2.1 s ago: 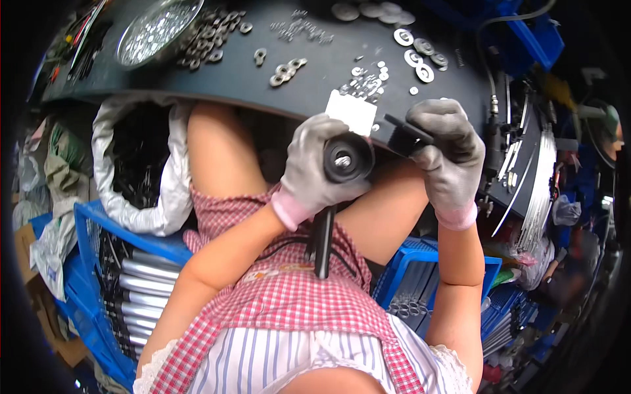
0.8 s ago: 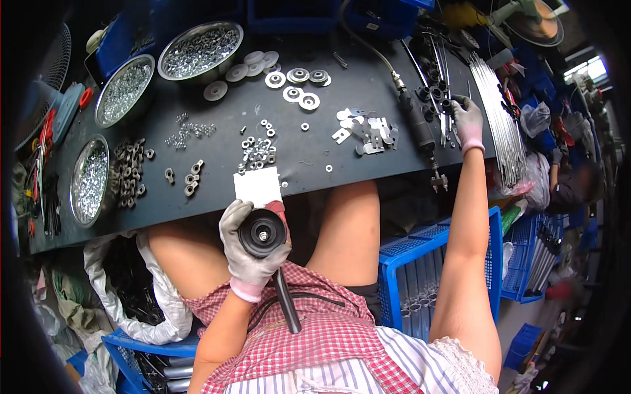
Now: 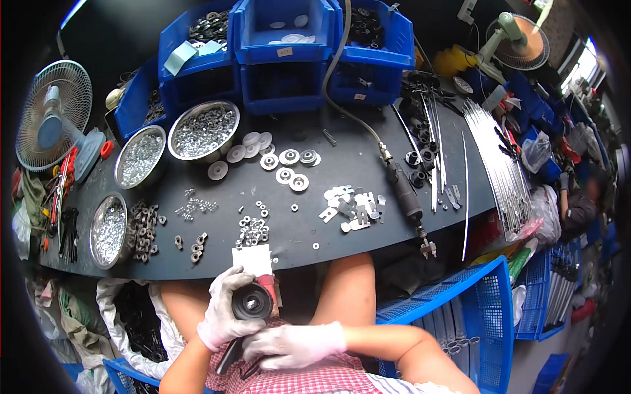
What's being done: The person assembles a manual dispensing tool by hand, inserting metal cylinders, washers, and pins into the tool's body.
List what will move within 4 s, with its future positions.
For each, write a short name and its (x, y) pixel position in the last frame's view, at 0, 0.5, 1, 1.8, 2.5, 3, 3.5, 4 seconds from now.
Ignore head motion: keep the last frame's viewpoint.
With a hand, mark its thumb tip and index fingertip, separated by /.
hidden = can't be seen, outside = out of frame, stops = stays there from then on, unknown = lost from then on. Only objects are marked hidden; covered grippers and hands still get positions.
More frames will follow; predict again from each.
black dispensing tool body with handle: (251, 303) (250, 317) stops
handful of black threaded caps: hidden hidden hidden (348, 25) (374, 102) (374, 129) stops
left hand: (265, 328)/(247, 281) (270, 334)/(241, 301) (258, 328)/(241, 307) (265, 320)/(246, 301) (273, 344)/(242, 301) (270, 333)/(242, 303) (263, 297)/(259, 277) (274, 346)/(244, 300)
right hand: (264, 366)/(250, 359) (345, 41)/(368, 25) (332, 40)/(343, 23) (334, 35)/(342, 20) (370, 113)/(374, 104) (364, 41)/(366, 38) (321, 49)/(327, 34) (370, 16)/(377, 1)

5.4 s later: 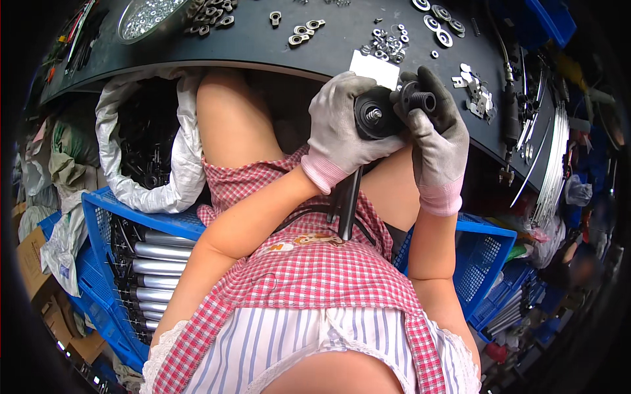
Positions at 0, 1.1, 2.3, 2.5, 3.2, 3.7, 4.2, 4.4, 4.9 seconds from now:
black dispensing tool body with handle: (378, 115) (382, 121) (369, 123) (366, 123) (375, 120) (380, 125) (382, 124) stops
black threaded cap: (415, 100) (390, 106) (370, 116) (367, 122) (375, 119) (376, 123) (380, 123) (384, 122) (386, 121)
black pneumatic driver: (511, 114) (511, 114) (511, 114) (511, 114) (575, 182) (495, 149) (476, 200) (474, 212) (484, 172)
left hand: (399, 139)/(369, 88) (403, 140)/(373, 85) (380, 144)/(368, 87) (377, 150)/(360, 90) (391, 147)/(368, 86) (390, 150)/(376, 85) (395, 150)/(378, 88) (400, 151)/(382, 86) (398, 144)/(379, 91)
right hand: (416, 107)/(418, 73) (405, 119)/(393, 103) (389, 154)/(371, 121) (498, 122)/(510, 102) (583, 192)/(577, 156) (537, 164)/(515, 113) (506, 257)/(524, 183) (495, 276)/(515, 202) (527, 228)/(538, 131)

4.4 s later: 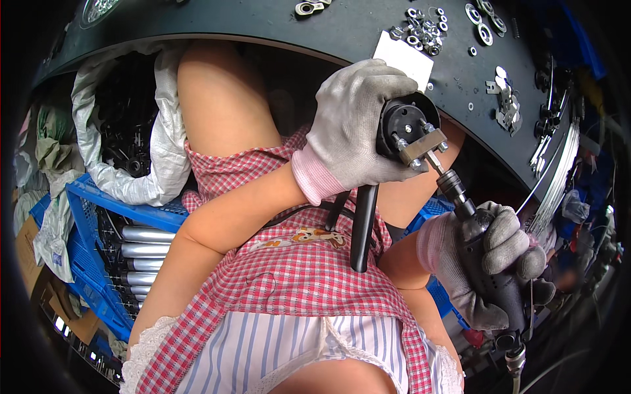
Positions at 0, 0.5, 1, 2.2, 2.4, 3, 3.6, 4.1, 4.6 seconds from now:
black dispensing tool body with handle: (407, 128) (408, 128) (409, 126) (400, 115) stops
black threaded cap: (406, 127) (408, 125) (408, 123) (399, 112) stops
black pneumatic driver: (492, 269) (525, 257) (558, 177) (566, 129) (567, 152) (560, 174) (561, 148) (565, 142) (557, 95)
left hand: (417, 160)/(414, 86) (417, 152)/(408, 89) (420, 154)/(409, 88) (401, 146)/(400, 72) (403, 147)/(398, 72) (406, 147)/(398, 74) (409, 150)/(403, 74) (407, 148)/(405, 75) (401, 145)/(401, 74)
right hand: (492, 335)/(533, 269) (536, 323)/(589, 244) (560, 201)/(555, 73) (566, 130)/(562, 40) (569, 152)/(572, 62) (556, 192)/(549, 70) (559, 189)/(517, 20) (575, 146)/(570, 76) (567, 95)/outside

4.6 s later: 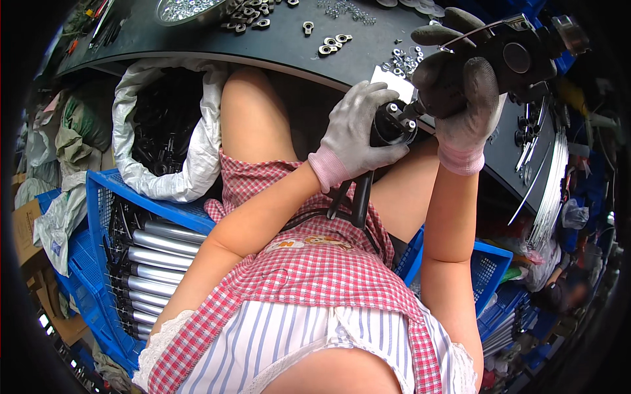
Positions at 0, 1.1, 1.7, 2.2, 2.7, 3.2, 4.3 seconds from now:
black dispensing tool body with handle: (392, 126) (408, 102) (410, 111) (395, 125) (395, 125) (414, 119) (397, 130)
black pneumatic driver: (487, 72) (479, 78) (486, 82) (485, 70) (494, 96) (499, 87) (491, 103)
left hand: (395, 151)/(391, 95) (434, 135)/(429, 81) (435, 137)/(425, 87) (401, 149)/(395, 95) (401, 146)/(395, 97) (437, 140)/(439, 70) (405, 151)/(402, 102)
right hand: (471, 57)/(440, 21) (488, 96)/(495, 74) (489, 116)/(510, 116) (478, 59)/(454, 14) (504, 80)/(483, 34) (483, 72)/(476, 47) (489, 105)/(474, 39)

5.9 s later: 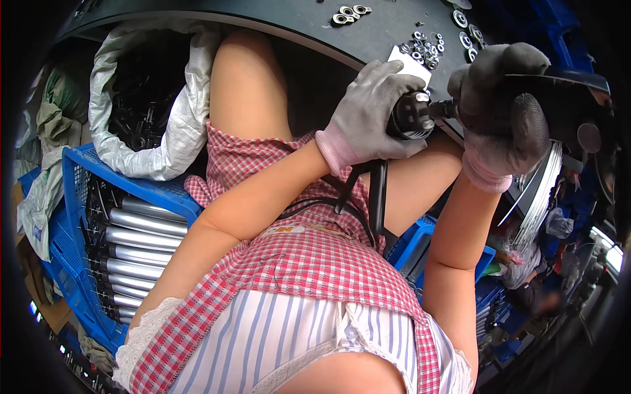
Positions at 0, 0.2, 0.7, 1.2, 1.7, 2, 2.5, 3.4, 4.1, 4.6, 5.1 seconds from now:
black dispensing tool body with handle: (408, 117) (405, 115) (404, 115) (404, 117) (404, 113) (398, 117) (381, 111) (373, 117) (402, 120) (409, 114) (406, 117)
black threaded cap: (409, 115) (406, 113) (405, 113) (405, 115) (403, 113) (396, 114) (381, 110) (373, 116) (406, 117) hidden hidden
black pneumatic driver: (537, 111) (534, 110) (532, 110) (526, 107) (519, 79) (589, 172) (512, 128) (518, 140) stops
left hand: (409, 139)/(413, 84) (408, 138)/(411, 82) (407, 137)/(410, 83) (405, 137)/(408, 85) (408, 141)/(406, 79) (401, 143)/(402, 85) (365, 124)/(353, 74) (339, 129)/(337, 123) (401, 121)/(414, 99) (413, 118)/(413, 108) (413, 122)/(414, 110)
right hand: (526, 105)/(503, 40) (516, 97)/(509, 46) (525, 107)/(502, 50) (519, 104)/(498, 46) (508, 66)/(484, 19) (597, 173)/(586, 137) (506, 128)/(518, 129) (343, 140)/(343, 147) (418, 63)/(431, 68) (430, 97)/(436, 89) (424, 123)/(430, 103)

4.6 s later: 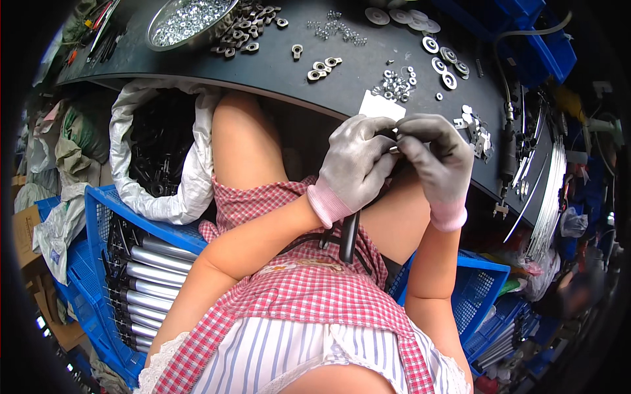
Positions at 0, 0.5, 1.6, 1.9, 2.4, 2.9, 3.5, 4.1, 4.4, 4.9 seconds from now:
small metal nut: (396, 133) hidden (393, 151) (388, 150) (382, 151) (380, 155) (386, 153) hidden hidden hidden
round metal disc washer: (449, 81) (449, 81) (449, 81) (449, 81) (449, 81) (445, 81) (412, 138) (391, 156) (393, 156) (393, 151)
white plastic disc: (377, 16) (377, 16) (377, 16) (377, 16) (377, 16) (377, 16) (377, 16) (377, 16) (384, 19) (401, 143)
left hand: (389, 156)/(389, 146) (389, 160)/(389, 149) (388, 170)/(389, 128) (393, 179)/(383, 118) (387, 181)/(381, 126) (383, 164)/(378, 149) (393, 168)/(383, 140) (394, 185)/(397, 139) (399, 186)/(400, 139) (401, 212)/(382, 88)
right hand: (402, 134)/(405, 125) (396, 159)/(397, 140) (457, 179)/(413, 132) (455, 179)/(407, 135) (470, 154)/(439, 157) (439, 81)/(449, 79) (424, 149)/(410, 114) (406, 43)/(408, 33) (389, 32)/(390, 30) (415, 174)/(412, 159)

